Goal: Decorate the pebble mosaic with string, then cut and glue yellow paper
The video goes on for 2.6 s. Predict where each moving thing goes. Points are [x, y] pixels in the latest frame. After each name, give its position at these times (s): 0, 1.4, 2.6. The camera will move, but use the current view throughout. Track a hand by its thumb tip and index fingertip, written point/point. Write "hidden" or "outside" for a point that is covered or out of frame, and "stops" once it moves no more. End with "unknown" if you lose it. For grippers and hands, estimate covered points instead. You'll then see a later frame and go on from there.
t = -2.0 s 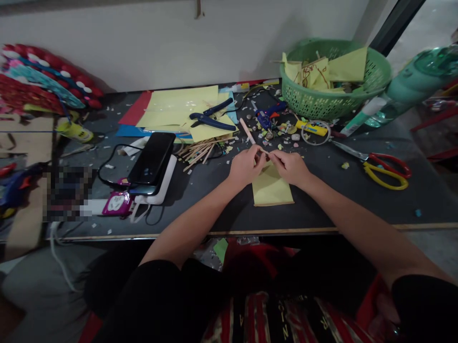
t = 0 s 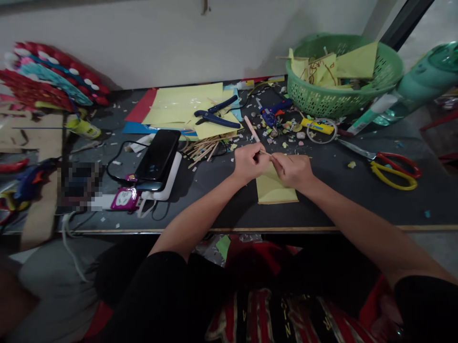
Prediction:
left hand: [256, 153]/[257, 159] [265, 154]/[266, 153] [266, 147]/[268, 155]

